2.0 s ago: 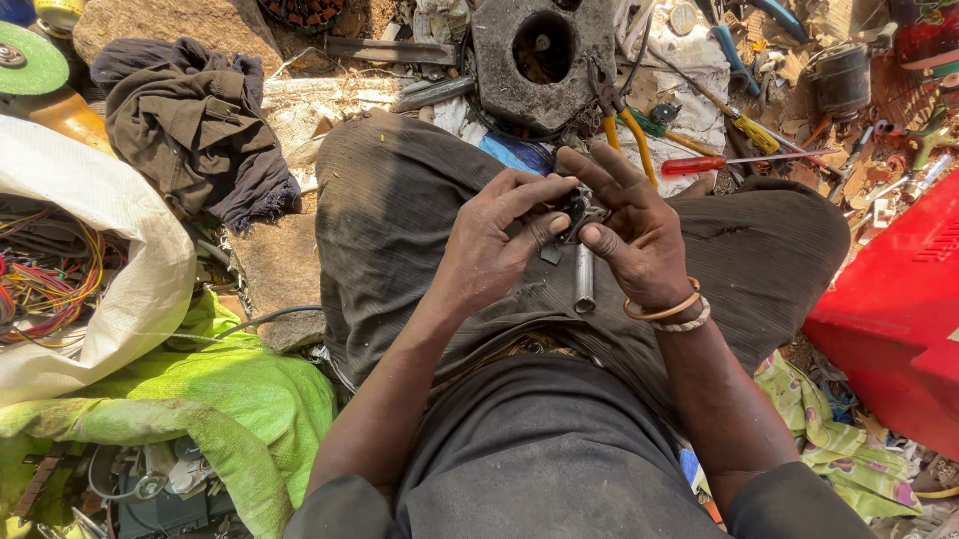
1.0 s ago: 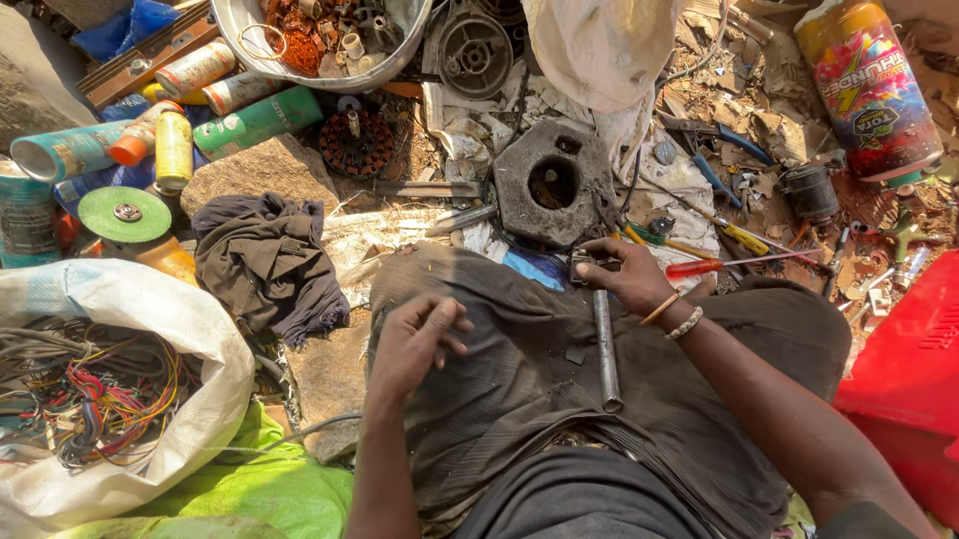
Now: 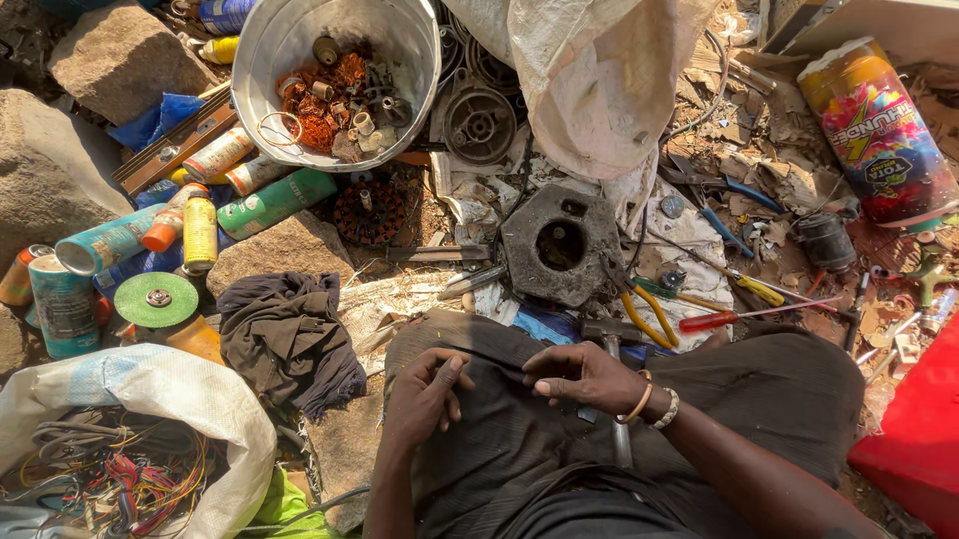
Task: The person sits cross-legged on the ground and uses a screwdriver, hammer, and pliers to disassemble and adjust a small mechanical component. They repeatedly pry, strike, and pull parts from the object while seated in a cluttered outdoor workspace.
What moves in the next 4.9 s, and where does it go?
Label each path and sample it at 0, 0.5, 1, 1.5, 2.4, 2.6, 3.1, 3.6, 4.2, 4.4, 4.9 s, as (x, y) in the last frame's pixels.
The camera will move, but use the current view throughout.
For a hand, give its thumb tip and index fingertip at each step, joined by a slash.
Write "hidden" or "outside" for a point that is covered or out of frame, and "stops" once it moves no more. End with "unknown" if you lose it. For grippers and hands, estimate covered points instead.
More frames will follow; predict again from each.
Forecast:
small round black and silver component: (670, 277) (670, 277) (670, 277) (677, 277) (579, 285) (568, 271) (581, 278) (585, 285) (593, 293) stops
yellow-handled pliers: (632, 296) (632, 296) (632, 296) (632, 296) (623, 293) (648, 311) (623, 339) (627, 333) (631, 348) stops
left hand: (456, 359)/(465, 361) (471, 357)/(477, 355) (570, 479)/(552, 459) (564, 429)/(557, 419) (580, 292)/(574, 277) (573, 285)/(565, 263) (586, 287)/(584, 269) (590, 293)/(587, 275) (589, 298)/(591, 282) stops
right hand: (540, 386)/(525, 370) (614, 395)/(595, 375) (669, 326)/(665, 313) (667, 294)/(677, 279) (624, 314)/(638, 279) (629, 332)/(626, 314) (614, 351)/(613, 341) (619, 349)/(619, 328) (624, 370)/(630, 344) (626, 370)/(631, 341) (631, 362)/(634, 331)

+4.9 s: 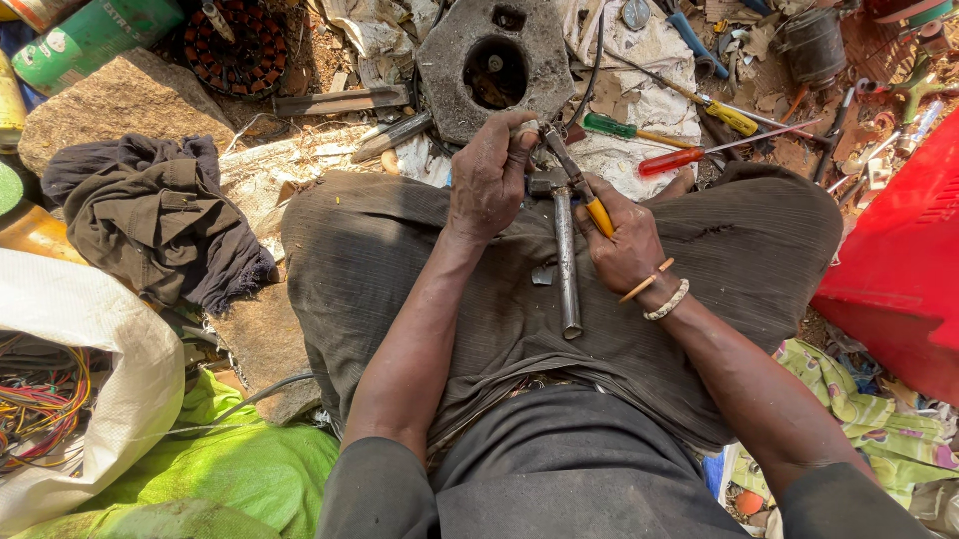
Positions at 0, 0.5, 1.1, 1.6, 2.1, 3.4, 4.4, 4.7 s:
small round black and silver component: (529, 130) (529, 165) (540, 163) (546, 143) hidden (515, 168) (533, 105) (533, 99)
yellow-handled pliers: (580, 186) (619, 169) (629, 188) (619, 189) (578, 181) (581, 209) (656, 102) (656, 102)
metal-handled hammer: (566, 252) (566, 252) (566, 252) (566, 252) (566, 252) (566, 252) (564, 246) (572, 231)
left hand: (531, 130)/(530, 115) (520, 134)/(519, 168) (533, 142)/(541, 164) (545, 138)/(545, 143) unknown
right hand: (577, 209)/(582, 172) (622, 170)/(610, 142) (637, 196)/(630, 163) (615, 201)/(611, 166) (577, 199)/(566, 176) (578, 233)/(567, 188) (554, 223)/(587, 181) (557, 201)/(561, 204)

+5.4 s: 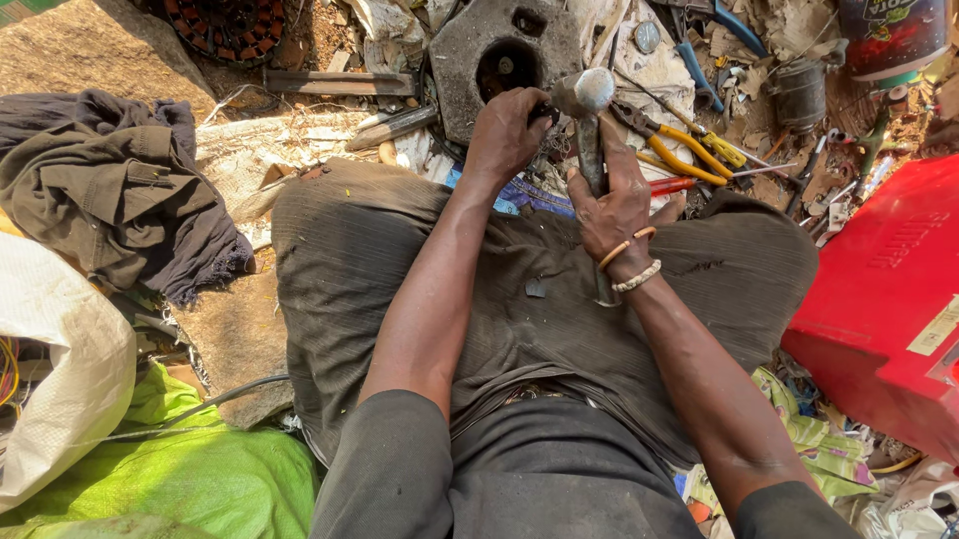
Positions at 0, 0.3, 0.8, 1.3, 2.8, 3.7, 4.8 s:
small round black and silver component: (542, 109) (541, 103) (543, 99) (542, 102) (552, 106) (559, 73) (558, 77)
metal-handled hammer: (595, 183) (592, 179) (597, 173) (612, 194) (624, 158) (613, 146) (628, 134)
left hand: (550, 119)/(544, 96) (551, 119)/(546, 98) (549, 119)/(541, 98) (548, 116)/(541, 95) (563, 129)/(550, 89) (561, 83)/(558, 57) (564, 83)/(561, 62)
right hand: (570, 168)/(607, 114) (571, 170)/(609, 115) (573, 168)/(612, 116) (587, 184)/(631, 138) (602, 134)/(628, 85) (592, 122)/(631, 73) (602, 120)/(648, 75)

